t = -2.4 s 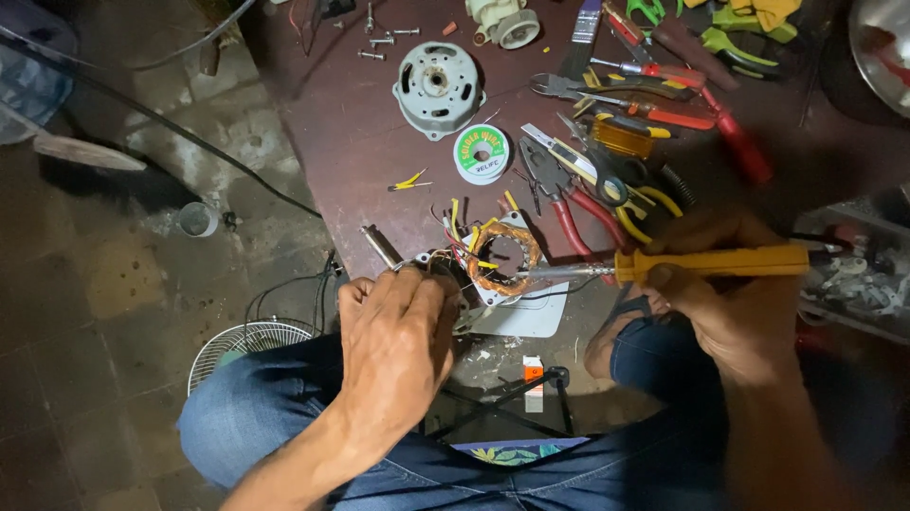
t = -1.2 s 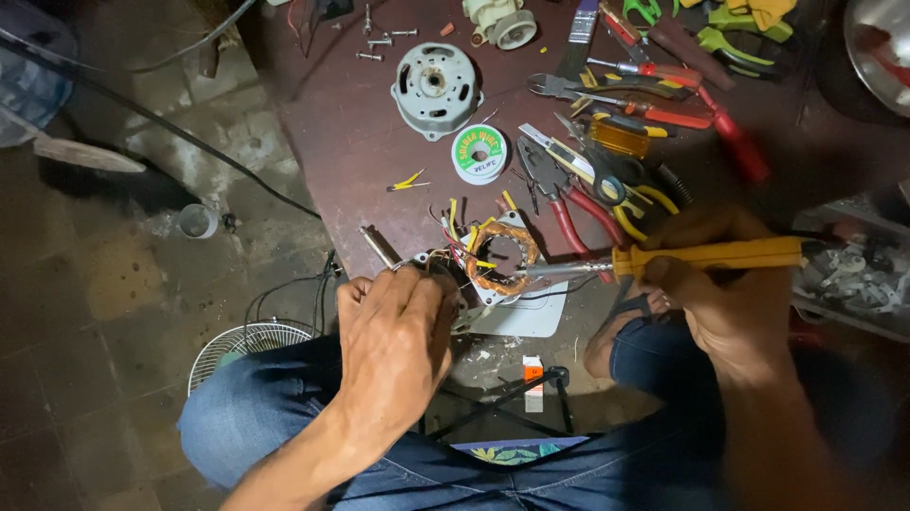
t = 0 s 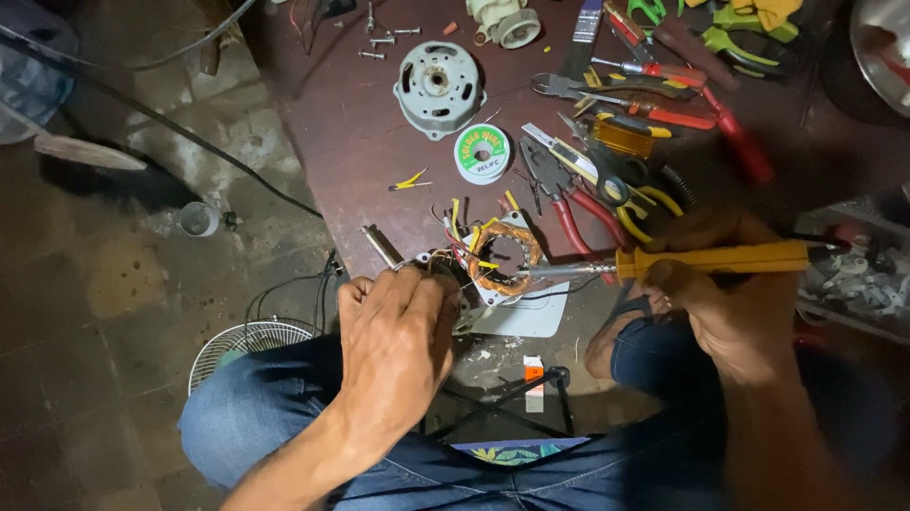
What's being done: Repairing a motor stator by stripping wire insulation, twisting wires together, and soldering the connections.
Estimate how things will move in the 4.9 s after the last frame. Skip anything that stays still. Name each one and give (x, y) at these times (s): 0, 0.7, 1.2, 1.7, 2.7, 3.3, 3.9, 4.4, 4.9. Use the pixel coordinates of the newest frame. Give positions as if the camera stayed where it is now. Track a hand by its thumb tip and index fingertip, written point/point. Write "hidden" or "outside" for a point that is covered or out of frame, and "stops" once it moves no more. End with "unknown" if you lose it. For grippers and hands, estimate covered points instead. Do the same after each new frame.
left hand: (431, 330)/(441, 299) (436, 327)/(441, 300) (439, 336)/(452, 307) stops
right hand: (652, 271)/(679, 245) (651, 273)/(688, 249) (674, 232)/(705, 201) (676, 228)/(719, 177) (670, 227)/(696, 191) (665, 227)/(702, 200) (658, 224)/(683, 199) (661, 226)/(677, 227) (662, 225)/(674, 221)

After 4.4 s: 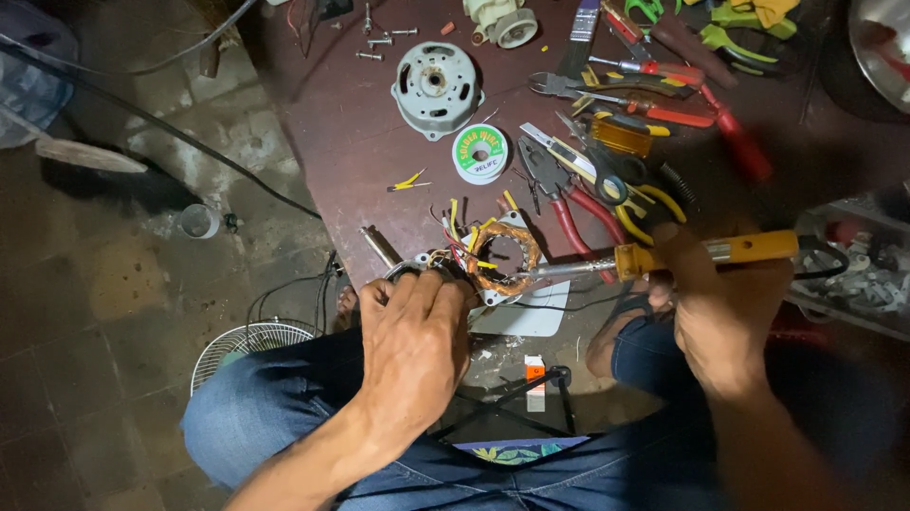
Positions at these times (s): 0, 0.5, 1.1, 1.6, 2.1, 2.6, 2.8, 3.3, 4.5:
left hand: (440, 329)/(458, 306) (440, 338)/(456, 308) (445, 342)/(455, 308) (440, 342)/(455, 306) (448, 350)/(453, 309) (452, 351)/(455, 304) (448, 348)/(456, 305) (434, 338)/(443, 304) (435, 310)/(438, 294)
right hand: (659, 226)/(675, 227) (660, 225)/(672, 221) (661, 229)/(704, 198) (661, 223)/(671, 228) (659, 224)/(671, 214) (663, 225)/(675, 237) (659, 221)/(662, 227) (670, 232)/(704, 209) (647, 260)/(678, 229)

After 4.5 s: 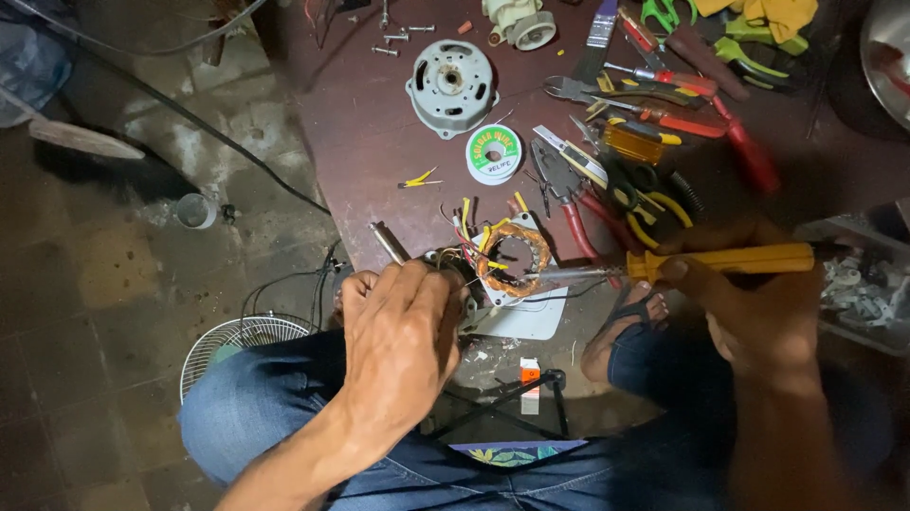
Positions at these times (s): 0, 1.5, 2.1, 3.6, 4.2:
left hand: (448, 307)/(451, 291) (443, 315)/(449, 301) (443, 320)/(450, 298) stops

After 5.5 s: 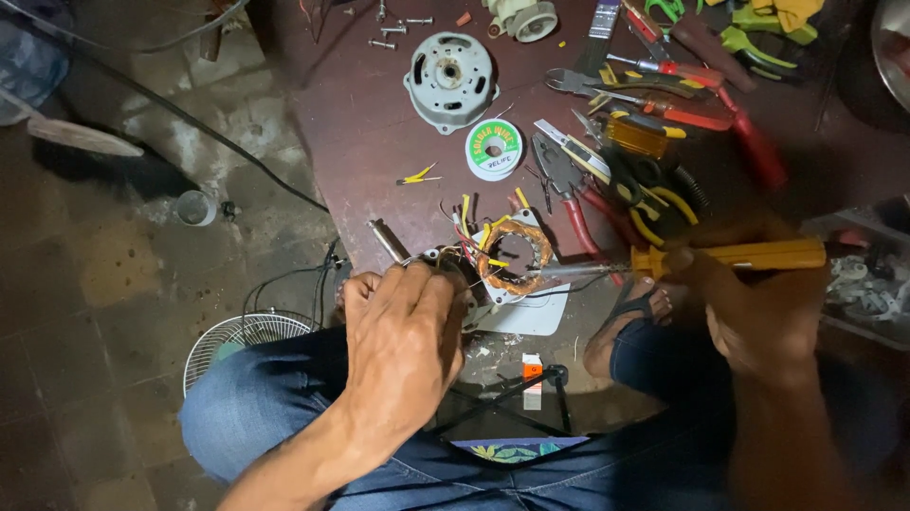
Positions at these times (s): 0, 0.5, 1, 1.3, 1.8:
yellow-handled soldering iron: (671, 261) (698, 249) (758, 229) (788, 224) (871, 193)
short piece of solder wire: (472, 285) (383, 214) (385, 178) (386, 160) (402, 167)
left hand: (442, 320)/(449, 304) (366, 230)/(363, 235) (360, 176)/(366, 179) (363, 182)/(369, 157) (433, 266)/(449, 217)
right hand: (670, 253)/(704, 211) (710, 229)/(757, 192) (792, 211)/(844, 190) (832, 203)/(846, 225) outside/(908, 194)

